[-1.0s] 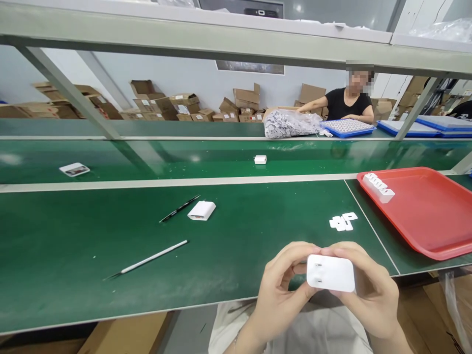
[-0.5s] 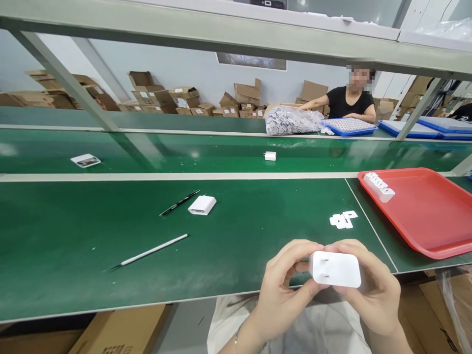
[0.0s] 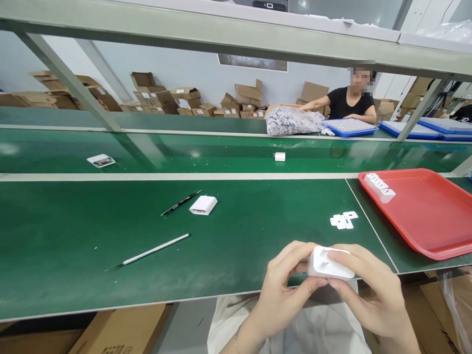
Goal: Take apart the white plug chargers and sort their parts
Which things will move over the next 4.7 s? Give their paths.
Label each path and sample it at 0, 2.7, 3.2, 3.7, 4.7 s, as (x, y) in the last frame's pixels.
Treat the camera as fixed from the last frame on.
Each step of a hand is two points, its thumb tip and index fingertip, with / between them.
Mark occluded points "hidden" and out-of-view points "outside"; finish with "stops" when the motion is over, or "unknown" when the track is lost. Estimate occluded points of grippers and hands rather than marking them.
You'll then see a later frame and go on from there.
white plug charger: (330, 264) hidden hidden (391, 199) (391, 199)
white plug charger: (204, 205) (204, 205) (204, 205) (254, 213) (287, 226)
white plug charger: (280, 156) (318, 157) (306, 187) (314, 229) (298, 224)
right hand: (336, 278)/(328, 257) (312, 155)/(313, 153) (313, 192)/(303, 179) (319, 236)/(310, 209) (333, 217)/(329, 209)

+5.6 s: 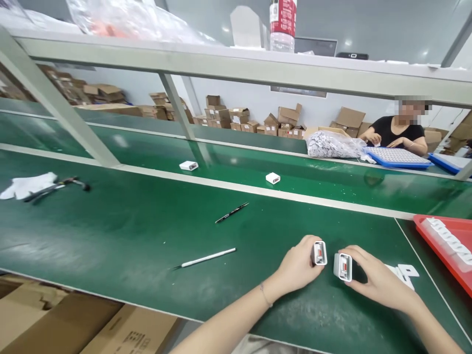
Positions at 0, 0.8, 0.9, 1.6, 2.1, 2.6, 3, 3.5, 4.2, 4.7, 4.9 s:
white plug charger: (319, 253) (273, 220) stops
white plug charger: (343, 266) (345, 254) (345, 252) (357, 246) (357, 246) (357, 246) (357, 246) (357, 246) (357, 246) (360, 250) (362, 269)
white plug charger: (273, 178) (289, 176) (298, 179) (355, 255) (349, 252) (362, 266) (398, 289) (441, 319) outside outside outside
white charger cover plate: hidden hidden hidden (388, 266) (356, 251) (357, 267) (393, 300) hidden hidden hidden hidden
left hand: (318, 262)/(322, 246) (310, 181)/(309, 175) (319, 186)/(317, 180) (353, 274)/(338, 236) (354, 266)/(345, 240) (356, 281)/(355, 241) (383, 305)/(370, 262) (410, 331)/(403, 281) (352, 265)/(349, 235) (376, 270)/(361, 244) (373, 291)/(362, 253)

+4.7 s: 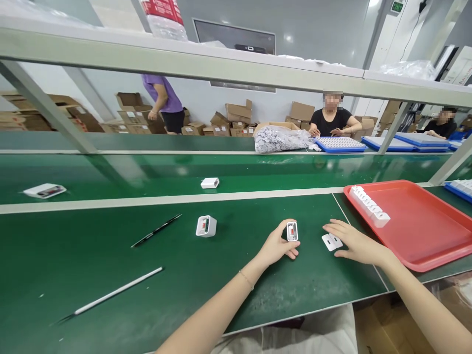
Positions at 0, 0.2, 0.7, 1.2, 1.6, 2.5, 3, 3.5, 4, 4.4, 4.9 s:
white plug charger: (292, 231) (287, 247) (279, 260) (276, 265) (279, 272) (277, 277) (284, 276) (297, 257) (300, 262) (301, 253) (394, 217)
white charger cover plate: (329, 242) (324, 242) (281, 260) (276, 265) (275, 281) (322, 269) (288, 280) (302, 272) (306, 282) (307, 267) (360, 235)
left hand: (303, 243)/(296, 225) (295, 262)/(290, 233) (284, 274)/(278, 244) (283, 280)/(270, 248) (289, 288)/(273, 253) (290, 298)/(266, 261) (285, 289)/(288, 261) (302, 276)/(293, 243) (309, 281)/(301, 246) (308, 268)/(304, 243) (327, 221)/(329, 223)
right hand: (336, 251)/(325, 235) (325, 250)/(316, 238) (286, 274)/(271, 254) (281, 281)/(272, 245) (298, 269)/(289, 244) (325, 270)/(324, 254) (288, 284)/(280, 241) (304, 269)/(293, 239) (311, 267)/(292, 254) (312, 254)/(298, 249) (401, 223)/(400, 209)

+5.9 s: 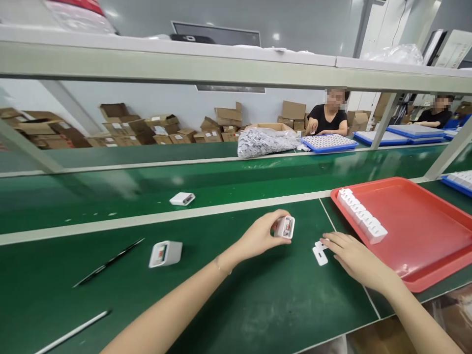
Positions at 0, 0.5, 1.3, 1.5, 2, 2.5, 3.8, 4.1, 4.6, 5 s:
white plug charger: (285, 227) outside outside outside outside (241, 337) (390, 245) (389, 251) stops
white plug charger: (182, 199) (182, 199) (182, 199) (182, 199) (182, 199) (182, 199) (182, 199) (182, 199) (182, 199) (246, 198)
white charger cover plate: (320, 256) (244, 347) outside outside outside outside hidden hidden hidden hidden
left hand: (291, 241)/(291, 222) outside/(247, 324) unknown
right hand: (339, 253)/(322, 247) outside outside outside outside/(232, 307) outside/(218, 335) (393, 258)/(387, 238) (394, 253)/(385, 244) (303, 203)/(298, 196) (276, 198)/(274, 184)

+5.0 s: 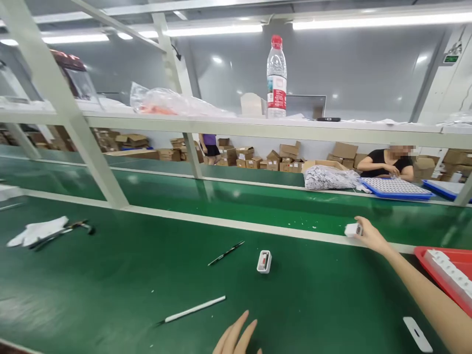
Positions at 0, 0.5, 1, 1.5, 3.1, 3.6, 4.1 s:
white plug charger: (353, 230) outside outside outside outside outside hidden
white charger cover plate: (417, 334) (424, 333) (420, 323) outside outside hidden hidden
right hand: (354, 235)/(352, 220) (414, 332)/(409, 304) (430, 336)/(418, 321) outside outside (251, 335)/(256, 340) unknown

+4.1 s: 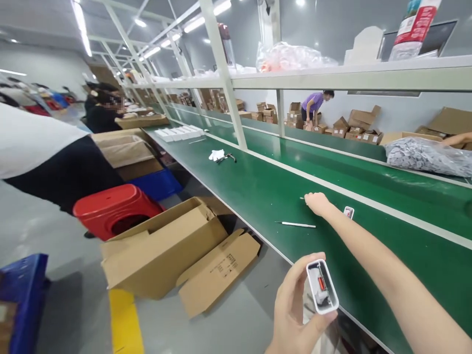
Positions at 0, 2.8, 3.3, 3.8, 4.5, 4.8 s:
white plug charger: (322, 286) (457, 336) (458, 335) (439, 320) (442, 312) (438, 306)
white charger cover plate: hidden hidden hidden hidden outside (456, 311)
left hand: (335, 313)/(317, 262) outside/(454, 301) outside/(454, 300) (414, 323)/(439, 300) (438, 323)/(435, 286) (426, 312)/(453, 303)

